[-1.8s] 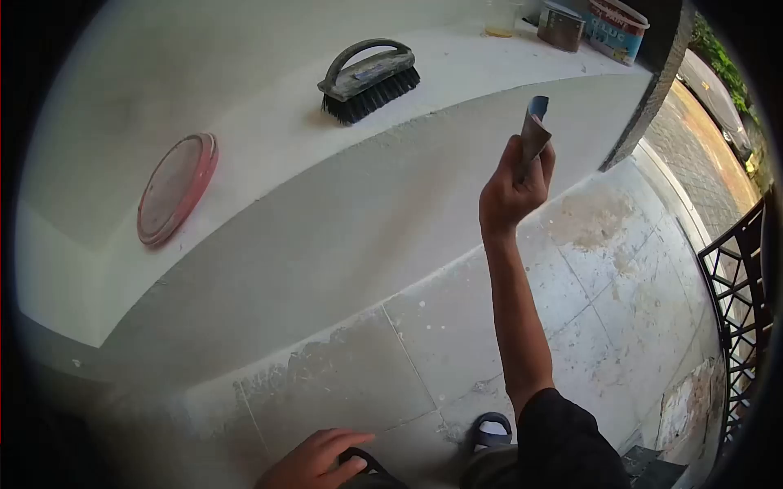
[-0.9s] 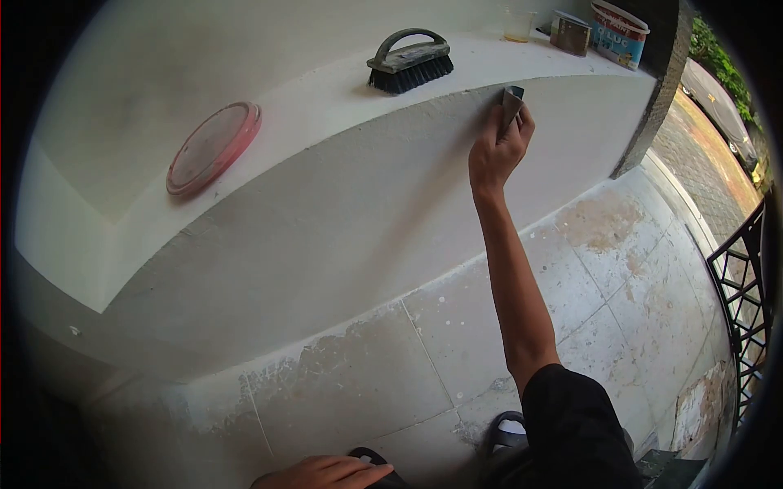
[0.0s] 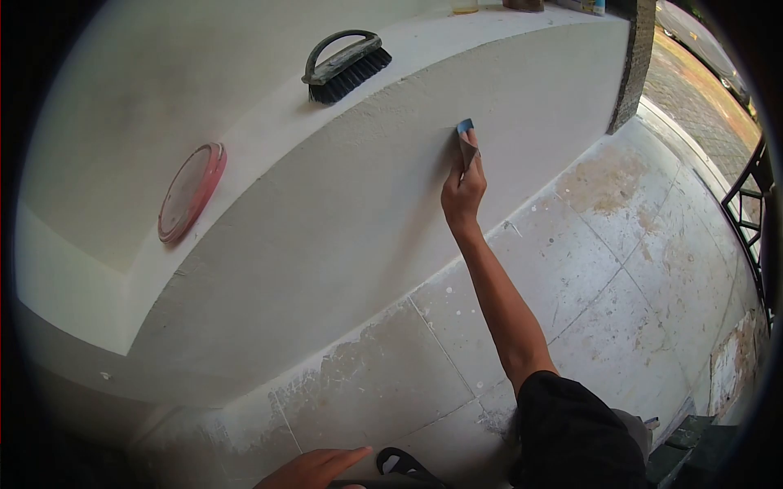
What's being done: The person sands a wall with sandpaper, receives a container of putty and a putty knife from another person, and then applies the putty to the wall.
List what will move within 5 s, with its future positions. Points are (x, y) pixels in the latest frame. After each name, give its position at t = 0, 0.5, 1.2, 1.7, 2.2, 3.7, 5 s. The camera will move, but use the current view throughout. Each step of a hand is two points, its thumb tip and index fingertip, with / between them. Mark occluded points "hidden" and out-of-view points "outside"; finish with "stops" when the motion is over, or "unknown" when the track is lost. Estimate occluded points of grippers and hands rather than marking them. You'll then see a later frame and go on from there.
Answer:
blue and brown sandpaper sheet: (467, 142) (510, 95) (454, 176) (468, 198) (461, 200) (349, 125) (296, 181)
left hand: outside/(364, 453) outside/(362, 454) outside/(369, 460) outside/(370, 461) outside/(365, 467) (350, 422)/(341, 388) (414, 402)/(408, 392)
right hand: (460, 156)/(465, 133) (504, 103)/(506, 96) (450, 193)/(453, 170) (457, 206)/(465, 196) (452, 209)/(466, 195) (361, 146)/(339, 119) (317, 204)/(283, 187)

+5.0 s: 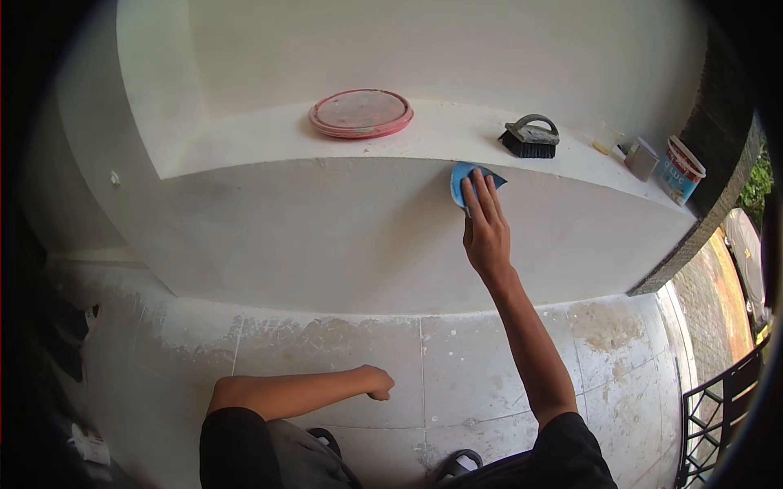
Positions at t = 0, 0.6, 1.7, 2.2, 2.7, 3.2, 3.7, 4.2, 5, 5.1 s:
blue and brown sandpaper sheet: (473, 183) (435, 202) hidden hidden hidden (557, 205) (475, 209) (516, 180) (481, 167) (481, 170)
left hand: (385, 400)/(381, 390) (375, 360)/(375, 353) unknown
right hand: (471, 207)/(466, 180) (442, 221)/(427, 197) unknown

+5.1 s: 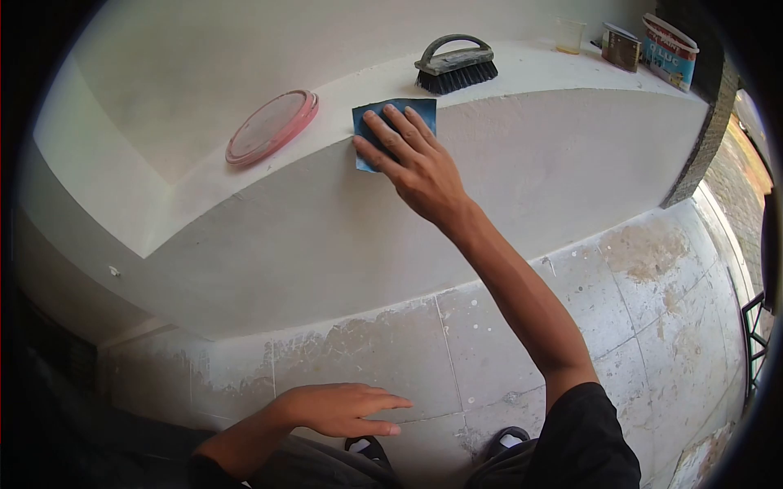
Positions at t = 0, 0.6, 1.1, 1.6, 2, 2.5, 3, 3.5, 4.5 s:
blue and brown sandpaper sheet: (391, 131) (342, 170) (472, 98) (536, 86) (538, 86) (387, 141) (429, 109) (406, 95) (285, 212)
left hand: (395, 430)/(406, 404) (398, 433)/(409, 406) (406, 450)/(421, 421) (401, 449)/(415, 422) (406, 425)/(417, 402) (399, 434)/(412, 413) (396, 444)/(412, 418) (416, 473)/(429, 448) (515, 307)/(525, 290)
right hand: (388, 157)/(364, 137) (355, 189)/(333, 164) (455, 125)/(454, 93) (523, 115)/(527, 88) (522, 111)/(530, 86) (399, 160)/(380, 134) (426, 136)/(416, 103) (402, 125)/(385, 98) (295, 222)/(269, 219)

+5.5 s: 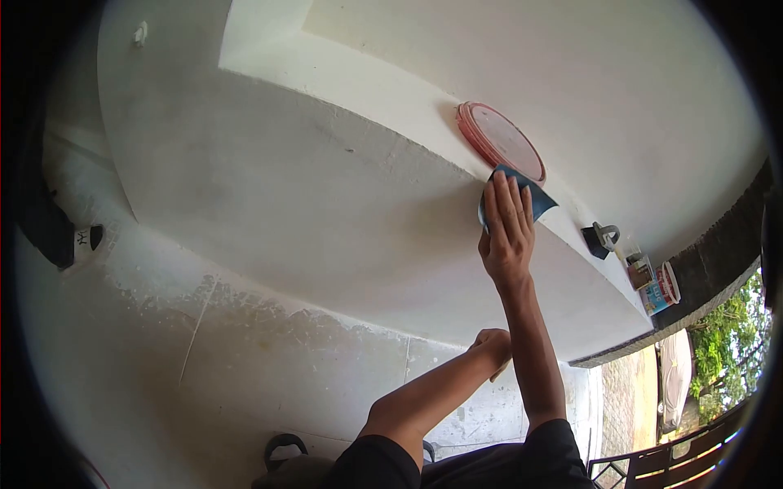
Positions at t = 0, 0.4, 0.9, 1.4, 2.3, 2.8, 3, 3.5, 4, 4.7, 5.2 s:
blue and brown sandpaper sheet: (514, 198) (496, 211) (494, 219) (493, 211) (484, 212) (486, 206) (490, 190) (531, 219) (512, 199) (542, 230) (462, 222)
left hand: (483, 382)/(480, 371) (476, 372)/(473, 359) (478, 366)/(470, 356) (475, 356)/(479, 345) (482, 357)/(486, 346) (483, 344)/(485, 339) (493, 350)/(494, 346) (470, 350)/(467, 346) (455, 352)/(453, 342) (447, 356)/(441, 350) (431, 389)/(430, 377)
right hand: (498, 211)/(490, 184) (482, 226)/(466, 202) (484, 230)/(466, 208) (482, 221)/(465, 200) (475, 223)/(459, 201) (473, 214)/(457, 192) (472, 198)/(460, 176) (512, 233)/(505, 213) (485, 206)/(486, 179) (521, 237)/(520, 216) (446, 232)/(443, 207)

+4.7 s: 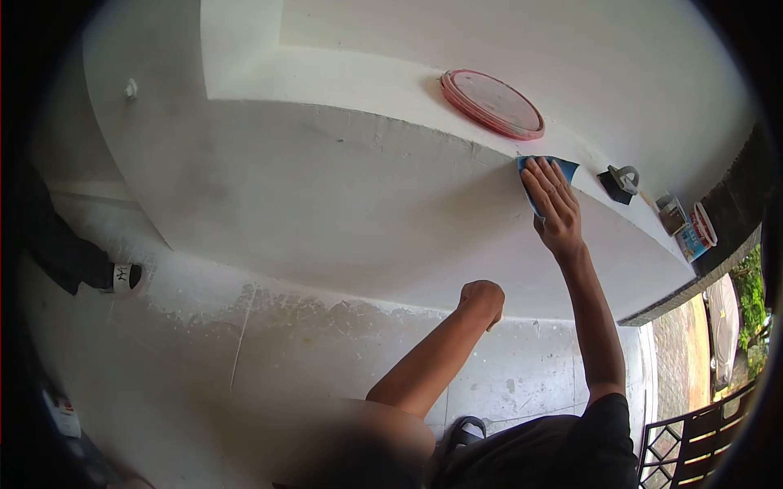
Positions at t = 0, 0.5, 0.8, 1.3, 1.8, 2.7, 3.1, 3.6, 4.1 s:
blue and brown sandpaper sheet: (546, 180) (462, 185) (441, 244) (600, 161) (703, 203) hidden hidden hidden hidden
left hand: (483, 326)/(476, 320) (473, 362)/(472, 350) (471, 385)/(472, 372) (439, 397)/(405, 392) unknown
right hand: (527, 191)/(518, 168) (450, 199)/(437, 174) (433, 262)/(419, 247) (598, 155)/(589, 154) unknown

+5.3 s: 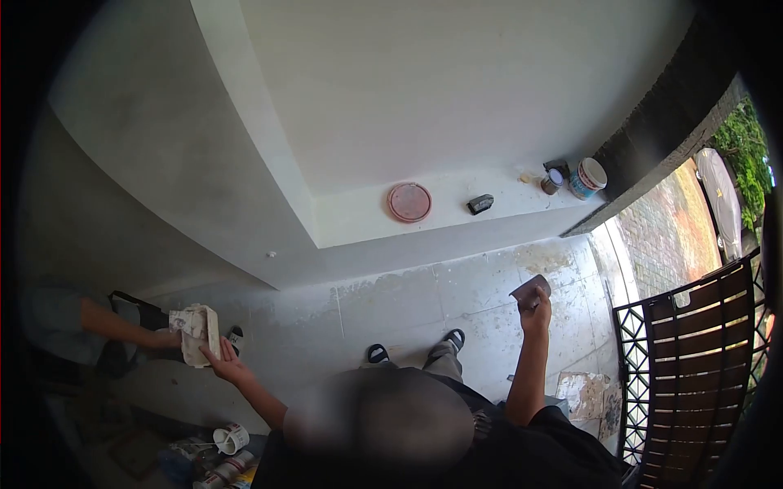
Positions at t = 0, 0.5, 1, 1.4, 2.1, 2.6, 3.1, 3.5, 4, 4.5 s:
blue and brown sandpaper sheet: (530, 292) (400, 292) (193, 313) hidden hidden hidden hidden hidden hidden hidden
cream plastic putty container: (199, 336) (243, 308) (248, 281) (256, 263) (436, 231) (592, 288) (597, 296) (581, 301) (567, 305) (565, 308)
flat putty-stained putty knife: (186, 323) (233, 285) (243, 245) (246, 232) (454, 212) (605, 287) (625, 291) (620, 307) (589, 320) (596, 315)
left hand: (199, 347)/(207, 342) (235, 334)/(248, 319) (228, 331)/(245, 302) (221, 330)/(251, 298) (415, 247)/(413, 241) (585, 284)/(576, 281) (593, 305)/(580, 302) (579, 321)/(563, 304) (568, 329)/(552, 309) (562, 333)/(549, 313)
right hand: (537, 288)/(536, 286) (399, 284)/(401, 282) (253, 332)/(240, 325) (252, 367)/(240, 352) (542, 307)/(542, 308) (638, 375)/(634, 372) (637, 287)/(637, 274) (632, 322)/(636, 315) (597, 343)/(604, 333) (598, 341)/(606, 329)

